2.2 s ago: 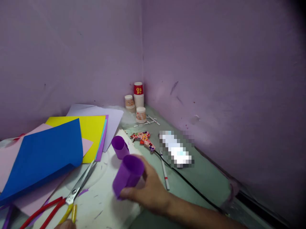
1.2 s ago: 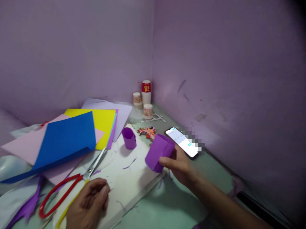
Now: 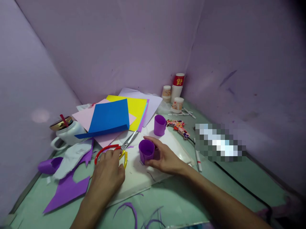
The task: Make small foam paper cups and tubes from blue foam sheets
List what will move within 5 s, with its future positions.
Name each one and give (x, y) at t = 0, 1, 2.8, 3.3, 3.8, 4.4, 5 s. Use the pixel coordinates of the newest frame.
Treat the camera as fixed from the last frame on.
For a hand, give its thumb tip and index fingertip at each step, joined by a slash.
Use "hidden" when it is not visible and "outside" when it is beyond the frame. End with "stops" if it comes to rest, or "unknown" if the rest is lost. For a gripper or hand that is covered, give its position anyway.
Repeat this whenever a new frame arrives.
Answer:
large purple foam cup: (147, 152) (151, 160) (158, 145) (161, 149) (158, 156) (157, 159) (158, 152)
scissors with red and yellow handles: (121, 149) (119, 149) (112, 157) (131, 158) (133, 159) (133, 159) (129, 157)
left hand: (119, 165)/(123, 153) (142, 167)/(143, 144) (118, 150)/(120, 145) (127, 165)/(130, 146) (129, 170)/(132, 147) (128, 169)/(131, 147) (126, 165)/(129, 147)
right hand: (145, 165)/(144, 138) (164, 153)/(146, 144) (173, 141)/(157, 133) (173, 153)/(157, 135) (175, 158)/(155, 138) (172, 163)/(154, 141) (174, 153)/(156, 137)

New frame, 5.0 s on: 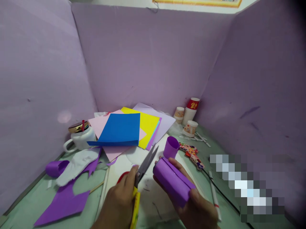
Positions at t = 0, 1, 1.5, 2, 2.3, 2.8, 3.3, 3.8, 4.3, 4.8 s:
large purple foam cup: (173, 181) (164, 191) (164, 194) (181, 179) (182, 190) (185, 194) (186, 196) (186, 198) (178, 183) (169, 176)
scissors with red and yellow handles: (137, 179) (130, 177) (131, 177) (145, 185) (146, 185) (147, 186) (147, 187) (146, 188) (128, 170) (123, 167)
left hand: (131, 187)/(138, 165) (146, 186)/(139, 176) (147, 182)/(140, 175) (142, 199)/(145, 170) (140, 201)/(146, 171) (139, 203)/(147, 173) (138, 194)/(147, 172) (137, 194)/(147, 173) (125, 179)/(131, 166) (125, 171)/(121, 158)
right hand: (193, 189)/(171, 162) (175, 214)/(155, 167) (175, 214)/(157, 180) (195, 194)/(178, 165) (193, 223)/(179, 175) (184, 209)/(180, 181) (180, 201)/(180, 183) (182, 216)/(180, 186) (190, 204)/(175, 168) (162, 162)/(162, 170)

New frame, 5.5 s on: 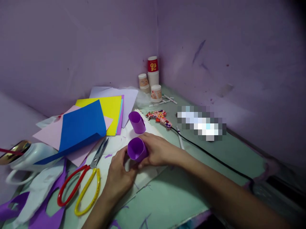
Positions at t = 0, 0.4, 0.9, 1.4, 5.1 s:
large purple foam cup: (137, 150) (134, 150) (133, 150) (139, 147) (141, 93)
left hand: (137, 161)/(133, 148) (136, 160)/(132, 152) (135, 162)/(129, 146) (101, 159)/(104, 157) (92, 160)/(93, 161)
right hand: (138, 169)/(134, 147) (138, 166)/(131, 147) (130, 164)/(128, 155) (136, 147)/(139, 128) (146, 88)/(148, 74)

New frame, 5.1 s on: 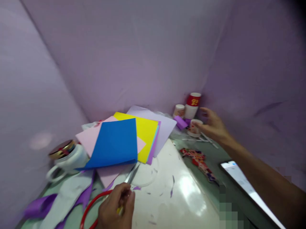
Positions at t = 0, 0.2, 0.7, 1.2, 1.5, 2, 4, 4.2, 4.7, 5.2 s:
scissors with red and yellow handles: (126, 182) (126, 182) (126, 182) (126, 182) (120, 197) (96, 220) (66, 211) stops
blue foam sheet: (116, 143) (116, 143) (116, 143) (116, 143) (116, 143) (115, 141) (125, 152) (126, 151) (119, 158) (119, 158)
white laminated mat: (163, 191) (163, 191) (163, 191) (163, 191) (163, 191) (163, 191) (163, 191) (163, 191) outside (166, 217)
left hand: (127, 192)/(127, 192) (131, 200)/(125, 208) outside outside (113, 211)/(115, 201) outside/(89, 222) (108, 200)/(111, 192) (114, 196)/(118, 192) outside outside/(164, 224)
right hand: (189, 123)/(194, 110) (163, 157)/(160, 149) outside (158, 209)/(160, 224) (159, 155)/(161, 167) (133, 160)/(128, 161) (152, 202)/(152, 178) outside outside/(212, 207) (219, 219)/(205, 190)

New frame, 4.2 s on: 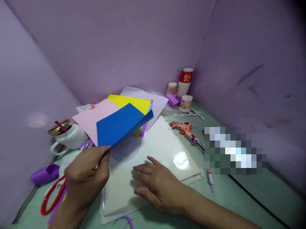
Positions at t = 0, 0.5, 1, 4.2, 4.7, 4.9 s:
blue foam sheet: (120, 125) (113, 129) stops
white laminated mat: (146, 162) (150, 168) (149, 162) hidden hidden hidden
long wooden stick: hidden hidden hidden (137, 195) (134, 173) (132, 168)
left hand: (109, 151)/(112, 149) (137, 215)/(152, 191) (142, 196)/(153, 171) (99, 212)/(106, 203) (121, 174)/(126, 169) (120, 171)/(124, 167)
right hand: (137, 185)/(131, 177) (202, 175)/(191, 159) (194, 164)/(188, 149) unknown

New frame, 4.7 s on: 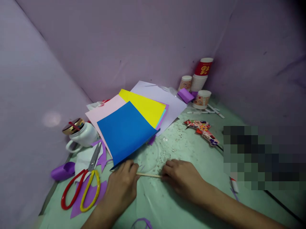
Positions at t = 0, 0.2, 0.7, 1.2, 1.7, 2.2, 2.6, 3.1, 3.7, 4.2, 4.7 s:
blue foam sheet: (127, 132) (127, 132) (127, 132) (127, 132) (124, 127) (126, 127) (128, 128) (128, 125) (148, 140) (156, 150) (156, 146)
long wooden stick: (148, 176) (146, 169) (142, 154) (137, 142) (119, 159) stops
left hand: (134, 175)/(139, 170) (134, 172)/(137, 167) (128, 158)/(133, 155) (127, 153)/(131, 149) (129, 155)/(132, 154) (131, 156)/(132, 154) (135, 156)/(138, 155) (134, 156)/(137, 155) (150, 175)/(156, 173) (146, 192)/(153, 184) (143, 172)/(140, 185)
right hand: (165, 175)/(166, 179) (161, 166)/(161, 167) (153, 154)/(154, 155) (150, 136)/(146, 134) (207, 151)/(203, 148) (178, 158)/(182, 140) (159, 176)/(156, 153) (189, 176)/(177, 167) (193, 171)/(186, 155) (190, 183)/(185, 179) (188, 162)/(185, 154)

